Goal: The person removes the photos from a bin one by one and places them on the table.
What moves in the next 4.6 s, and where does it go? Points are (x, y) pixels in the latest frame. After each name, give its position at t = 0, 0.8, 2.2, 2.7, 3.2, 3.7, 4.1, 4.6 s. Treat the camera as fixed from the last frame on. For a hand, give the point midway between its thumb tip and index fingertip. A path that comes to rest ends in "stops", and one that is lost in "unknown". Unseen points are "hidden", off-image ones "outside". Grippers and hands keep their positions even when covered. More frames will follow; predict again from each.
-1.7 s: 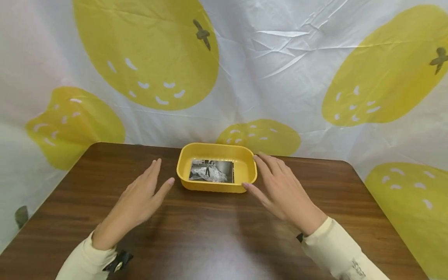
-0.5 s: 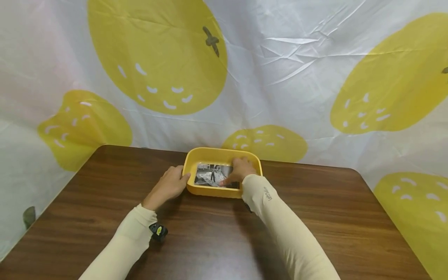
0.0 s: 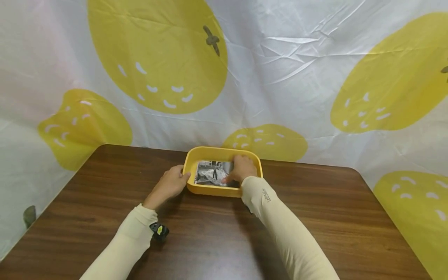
black-and-white photo of a woman in a wide gown: (216, 173) (222, 167) (232, 207) (230, 222) stops
right hand: (230, 172) (237, 155) (251, 193) (248, 209) (250, 211) (250, 213) (246, 211) (238, 179)

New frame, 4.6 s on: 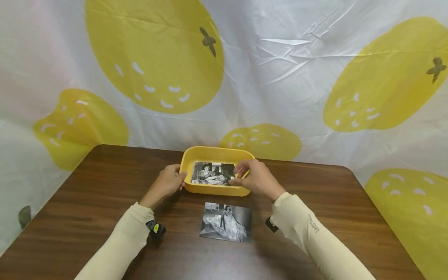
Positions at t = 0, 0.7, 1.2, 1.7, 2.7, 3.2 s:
black-and-white photo of seated and reclining figures: (214, 173) (214, 173) (216, 174) (217, 172) (226, 169) (242, 169)
right hand: (234, 178) (225, 170) (227, 172) (232, 166) (236, 155) (249, 154)

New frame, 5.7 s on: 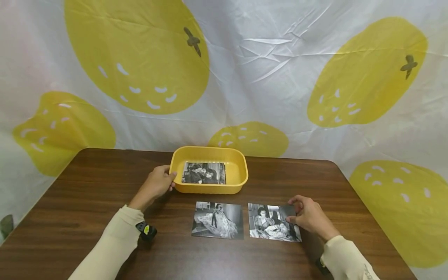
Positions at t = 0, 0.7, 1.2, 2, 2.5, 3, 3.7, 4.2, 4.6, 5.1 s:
black-and-white photo of seated and reclining figures: (274, 222) (272, 222) (252, 225) stops
right hand: (286, 208) (286, 208) (274, 184) (237, 161) (217, 164) (215, 171) (216, 170) (219, 164) (223, 156) (223, 151)

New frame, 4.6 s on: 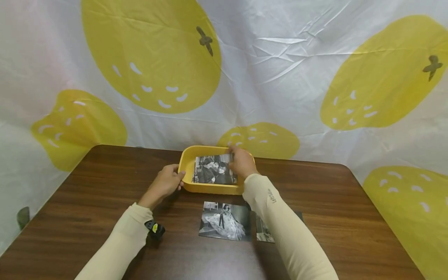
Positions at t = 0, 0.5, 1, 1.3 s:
black-and-white photo of a couple in dark clothes: (215, 169) (216, 164) (232, 163) (250, 166)
right hand: (232, 157) (232, 152) (247, 149) (265, 153)

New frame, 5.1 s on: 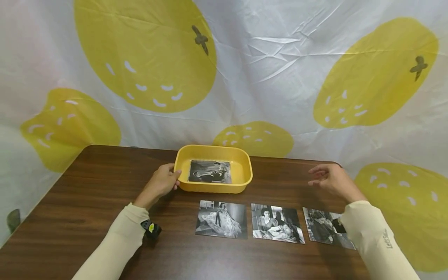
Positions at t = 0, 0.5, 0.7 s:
right hand: (306, 177) (266, 156) (252, 156)

